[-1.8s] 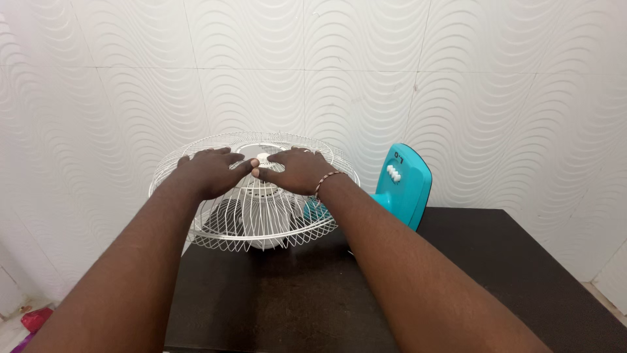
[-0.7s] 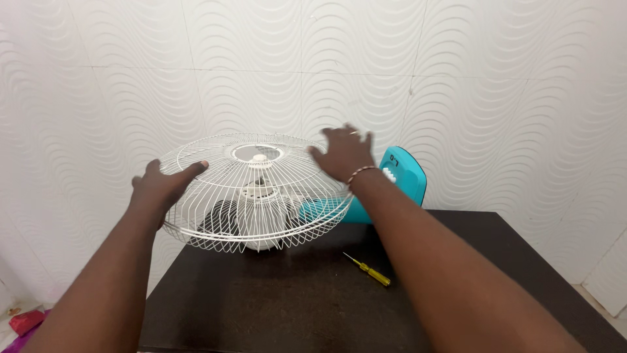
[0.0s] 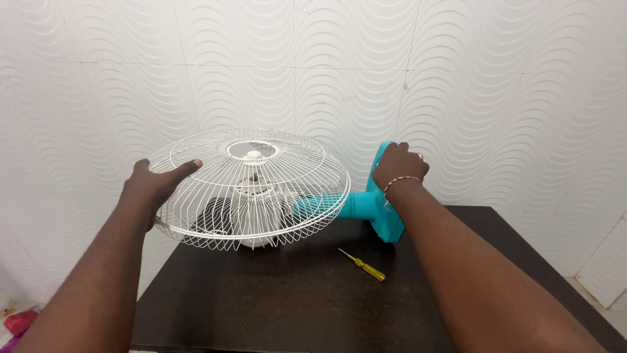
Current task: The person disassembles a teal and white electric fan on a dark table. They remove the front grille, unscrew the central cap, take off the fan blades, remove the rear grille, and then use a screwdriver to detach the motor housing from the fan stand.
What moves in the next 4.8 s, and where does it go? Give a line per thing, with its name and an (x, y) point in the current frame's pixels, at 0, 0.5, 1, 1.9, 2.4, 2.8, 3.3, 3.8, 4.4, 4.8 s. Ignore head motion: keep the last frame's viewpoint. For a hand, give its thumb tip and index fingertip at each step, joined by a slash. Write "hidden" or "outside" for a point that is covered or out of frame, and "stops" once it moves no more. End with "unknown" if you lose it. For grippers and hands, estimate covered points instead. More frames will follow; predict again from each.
white wire front grille: (251, 173) (269, 175) (291, 177) (292, 176) (294, 176) (297, 174) (295, 178) (296, 177) (296, 178) (301, 180)
teal and white fan body with rear grille: (309, 207) (321, 213) (340, 214) (340, 213) (342, 214) (341, 213) (339, 213) (340, 213) stops
left hand: (197, 164)/(155, 170) (221, 163)/(177, 160) (248, 162)/(197, 153) (246, 159)/(193, 149) (249, 158)/(198, 149) (250, 156)/(200, 145) (249, 158)/(204, 148) (250, 159)/(207, 149) (248, 159)/(207, 150) (245, 161)/(205, 152)
right hand: (384, 165)/(396, 153) (396, 174)/(407, 161) (424, 174)/(433, 161) (360, 163)/(386, 165) (365, 161)/(385, 170) (356, 160)/(374, 164) (317, 167)/(328, 165) (300, 165)/(309, 168) (307, 159)/(311, 152) (356, 154)/(378, 158)

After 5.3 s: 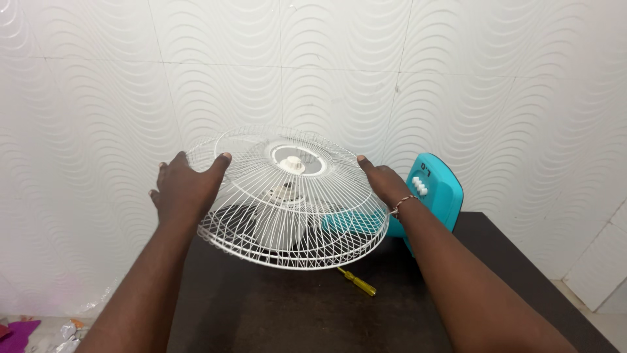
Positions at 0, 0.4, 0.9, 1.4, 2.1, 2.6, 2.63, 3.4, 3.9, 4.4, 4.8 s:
white wire front grille: (292, 185) (292, 180) (291, 166) (314, 150) (468, 138) (548, 200) (550, 202) (545, 283) (530, 289) (536, 292) (550, 281)
left hand: (230, 160)/(180, 158) (211, 140)/(183, 144) (191, 138)/(177, 138) (199, 127)/(198, 130) (358, 107)/(354, 99) (491, 190)/(463, 145) (497, 194)/(468, 148) (515, 283)/(480, 239) (494, 289)/(458, 252) (492, 299)/(455, 262) (462, 277)/(445, 262)
right hand: (359, 157)/(367, 187) (365, 152)/(374, 158) (373, 139)/(381, 136) (415, 109)/(420, 106) (606, 141)/(582, 132) outside outside outside outside/(620, 318) outside/(625, 311) outside

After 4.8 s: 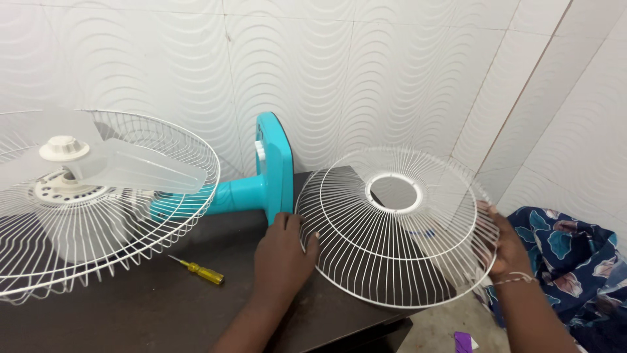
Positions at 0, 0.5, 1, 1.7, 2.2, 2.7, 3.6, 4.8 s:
white wire front grille: (396, 221) (454, 118) (391, 184) (390, 204) (391, 206) (392, 205) (402, 202) (402, 202)
teal and white fan body with rear grille: (170, 206) (170, 206) (170, 206) (170, 206) (170, 206) (170, 206) (170, 206) (188, 202)
translucent fan blades: (69, 164) (69, 164) (69, 164) (69, 164) (69, 164) (69, 164) (69, 164) (107, 169)
left hand: (315, 235)/(300, 223) (308, 234)/(293, 223) (310, 236)/(297, 223) (323, 239)/(297, 229) (324, 237)/(298, 229) (315, 248)/(305, 247) (109, 158)/(105, 151) (98, 181)/(71, 125)
right hand: (492, 211)/(479, 207) (504, 141)/(536, 93) (401, 252)/(385, 230) (396, 277)/(379, 262) (380, 286)/(371, 253) (356, 249)/(355, 241) (108, 182)/(101, 145) (56, 142)/(102, 130)

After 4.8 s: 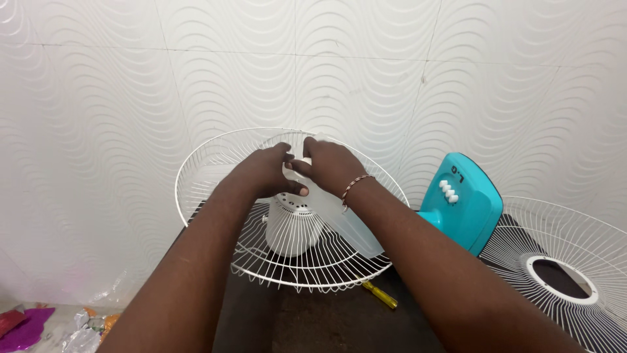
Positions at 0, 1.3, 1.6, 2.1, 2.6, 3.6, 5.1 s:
translucent fan blades: (309, 188) (299, 183) (305, 195) (295, 185) (296, 184) stops
left hand: (304, 197)/(285, 149) (304, 195)/(278, 156) (318, 202)/(293, 158) (306, 205)/(289, 166) (302, 204)/(289, 163) (306, 200)/(286, 158) (308, 197)/(285, 164)
right hand: (287, 163)/(310, 156) (288, 159)/(314, 169) (294, 152)/(314, 169) (289, 161)/(314, 167) (291, 161)/(311, 167) (286, 167)/(310, 165) (291, 169)/(287, 157)

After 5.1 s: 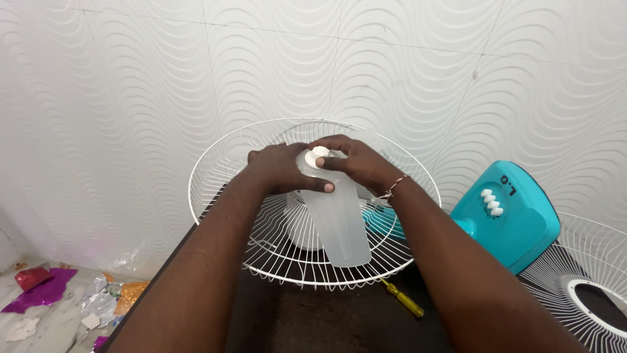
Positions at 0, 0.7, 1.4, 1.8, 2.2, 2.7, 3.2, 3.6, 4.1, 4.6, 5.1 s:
left hand: (332, 195)/(309, 156) (332, 195)/(308, 159) (339, 192)/(302, 166) (332, 193)/(310, 146) (329, 197)/(314, 143) (329, 193)/(310, 134) (332, 195)/(311, 135) (332, 195)/(309, 137) (330, 192)/(309, 138) (326, 189)/(310, 138) (328, 189)/(308, 147)
right hand: (316, 163)/(312, 150) (314, 163)/(316, 146) (311, 173)/(322, 149) (319, 175)/(324, 150) (317, 176)/(326, 150) (321, 176)/(327, 147) (320, 175)/(328, 141) (321, 176)/(321, 143) (321, 173)/(328, 133) (319, 171)/(330, 146) (321, 173)/(328, 145)

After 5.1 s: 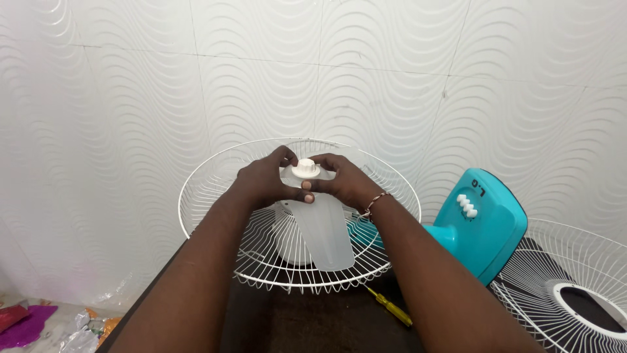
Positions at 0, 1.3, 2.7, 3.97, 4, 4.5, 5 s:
right hand: (303, 189)/(311, 164) (304, 188)/(319, 169) (305, 188)/(314, 164) (306, 187)/(321, 158) (306, 188)/(321, 155) (308, 188)/(316, 165) (307, 188)/(315, 158)

